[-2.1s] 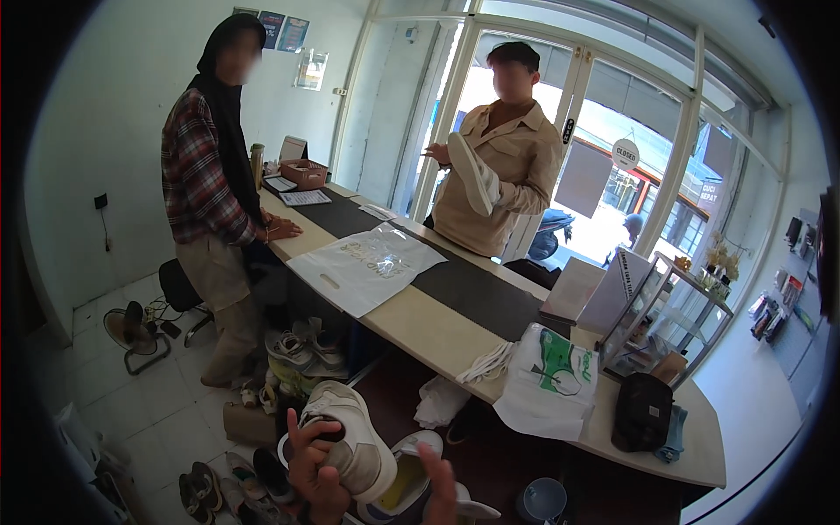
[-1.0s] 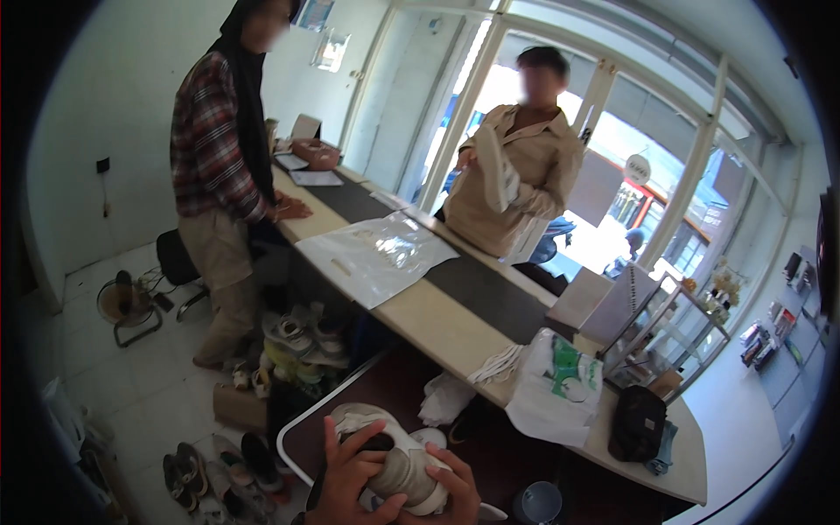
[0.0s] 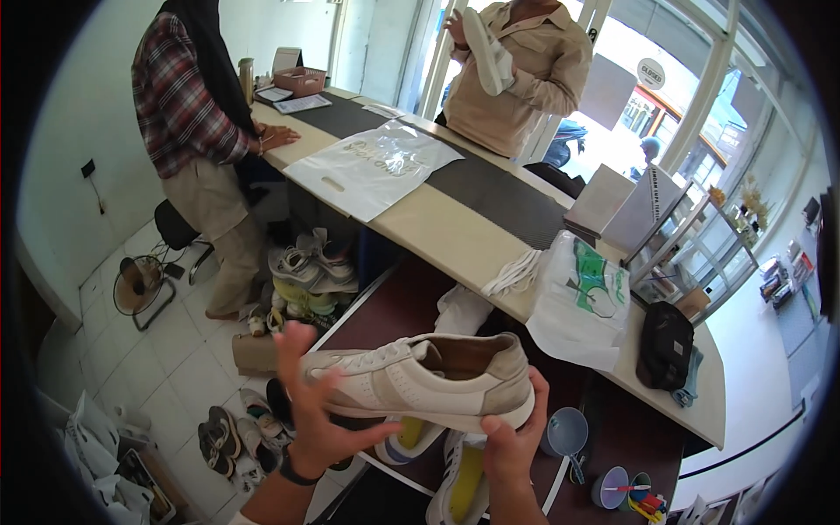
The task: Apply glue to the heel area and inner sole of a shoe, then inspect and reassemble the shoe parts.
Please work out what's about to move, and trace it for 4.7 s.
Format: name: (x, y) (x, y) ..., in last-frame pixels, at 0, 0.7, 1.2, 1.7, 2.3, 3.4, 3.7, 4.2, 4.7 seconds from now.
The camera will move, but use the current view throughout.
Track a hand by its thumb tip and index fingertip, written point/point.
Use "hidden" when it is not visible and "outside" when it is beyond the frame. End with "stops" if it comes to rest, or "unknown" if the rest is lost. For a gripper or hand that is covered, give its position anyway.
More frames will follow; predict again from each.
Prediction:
white and beige sneaker: (417, 381) (378, 390) (362, 391) (348, 393) (343, 382) (332, 352) (326, 356) (329, 369) (327, 370)
left hand: (399, 426)/(365, 382) (344, 443)/(307, 354) (362, 441)/(287, 361) (285, 395)/(317, 361) (371, 416)/(289, 379) (256, 390)/(271, 344) (253, 392)/(271, 346) (250, 403)/(267, 349) (257, 408)/(267, 350)
right hand: (488, 416)/(524, 366) (498, 400)/(485, 362) (488, 373)/(477, 347) (376, 458)/(374, 446) (361, 478)/(343, 472) (419, 389)/(435, 351) (409, 399)/(424, 360) (406, 414)/(428, 369) (414, 422)/(423, 382)

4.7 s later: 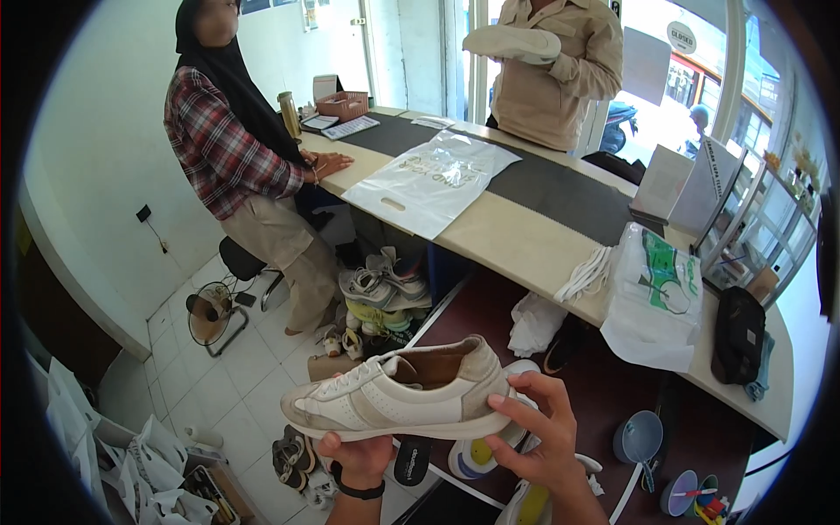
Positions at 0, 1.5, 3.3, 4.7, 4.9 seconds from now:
white and beige sneaker: (398, 392) (419, 419) (420, 395) (444, 368) (444, 366)
left hand: (327, 432)/(338, 375) (391, 471)/(349, 377) (379, 390)/(422, 374) (406, 395)/(434, 373) (408, 395)/(442, 379)
right hand: (485, 440)/(493, 401) (553, 402)/(557, 379) (462, 479)/(459, 453) (458, 461)/(469, 449) (460, 458)/(467, 445)

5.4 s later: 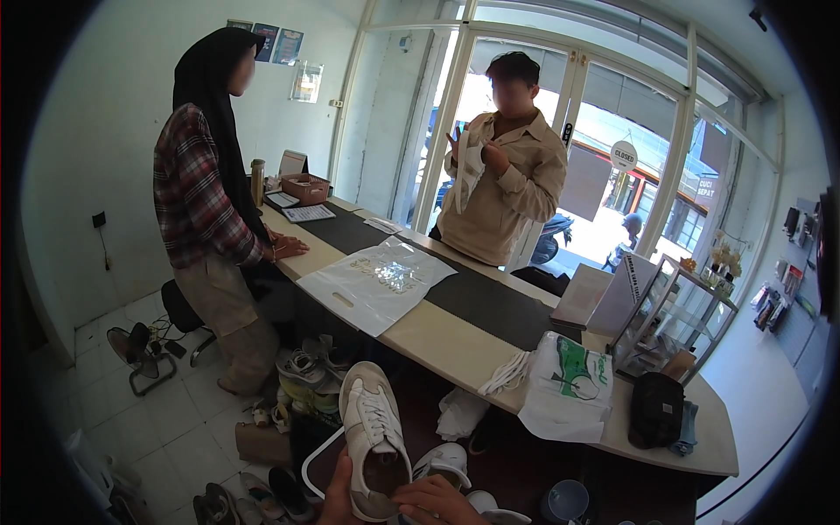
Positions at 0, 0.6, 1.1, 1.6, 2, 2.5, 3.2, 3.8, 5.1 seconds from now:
white and beige sneaker: (374, 440) (378, 439) (388, 440) (392, 455) (382, 448) (373, 444) (368, 446) (345, 450) (277, 460)
left hand: (343, 456)/(364, 442) (350, 459)/(373, 446) (357, 455)/(375, 440) (360, 458)/(393, 453) (353, 455)/(372, 441) (351, 454)/(362, 437) (362, 470)/(352, 445) (355, 469)/(344, 446) (268, 497)/(264, 454)
right hand: (399, 511)/(397, 502) (410, 514)/(407, 504) (421, 510)/(415, 501) (436, 503)/(420, 489) (431, 505)/(451, 464) (402, 519)/(425, 474) (412, 514)/(426, 475) (400, 491)/(417, 455) (333, 502)/(335, 472)

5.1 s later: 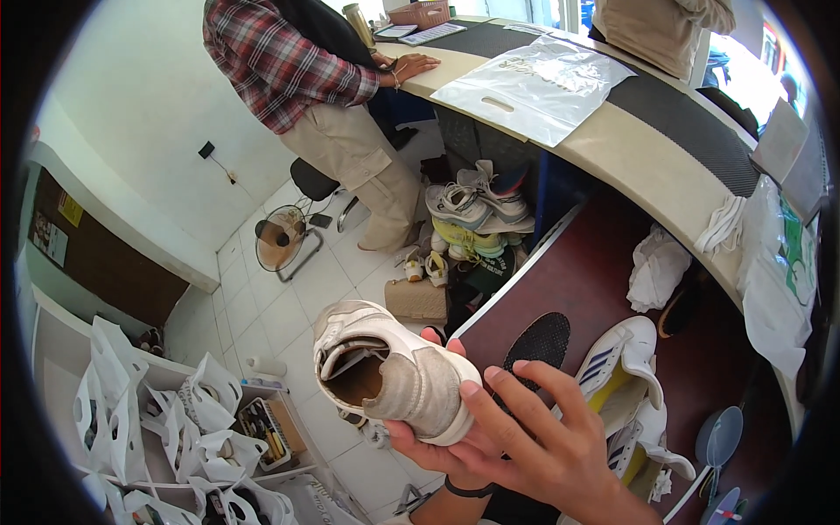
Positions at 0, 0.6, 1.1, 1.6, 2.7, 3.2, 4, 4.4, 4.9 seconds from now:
white and beige sneaker: (391, 367) (408, 366) (412, 365) (429, 347) (520, 334) (584, 373) (609, 374) (613, 370) (605, 376)
left hand: (372, 425)/(381, 350) (384, 416)/(403, 342) (406, 417)/(408, 346) (410, 407)/(443, 346) (512, 408)/(481, 339) (463, 307)/(496, 280) (534, 322)/(530, 295) (545, 321)/(535, 296) (505, 325)/(518, 304)
right hand: (468, 437)/(479, 394) (483, 435)/(489, 399) (496, 434)/(488, 420) (519, 455)/(507, 452) (597, 432)/(634, 400) (632, 476)/(637, 470) (643, 453)/(649, 454) stops

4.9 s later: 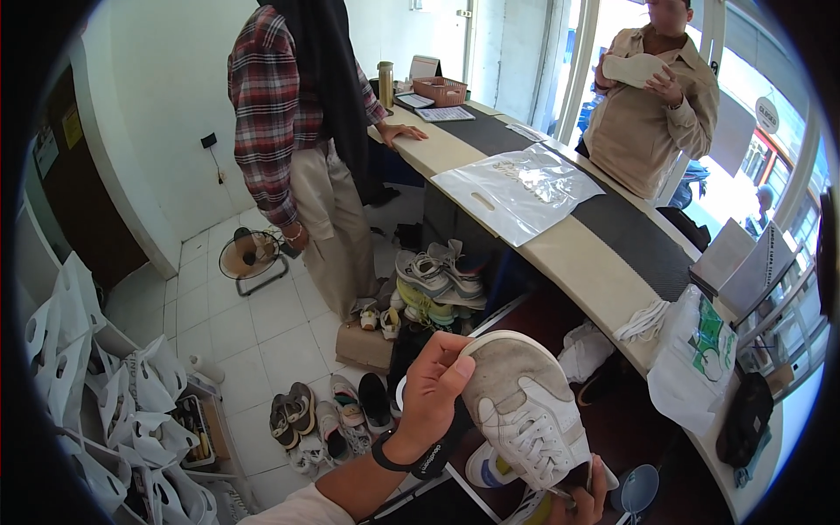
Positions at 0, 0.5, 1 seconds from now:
white and beige sneaker: (528, 413) (518, 412) (507, 424)
left hand: (464, 357)/(474, 347) (457, 358)/(459, 342) (418, 377)/(440, 342)
right hand: (559, 494)/(570, 491) (556, 489)/(566, 487) (551, 502)/(555, 503)

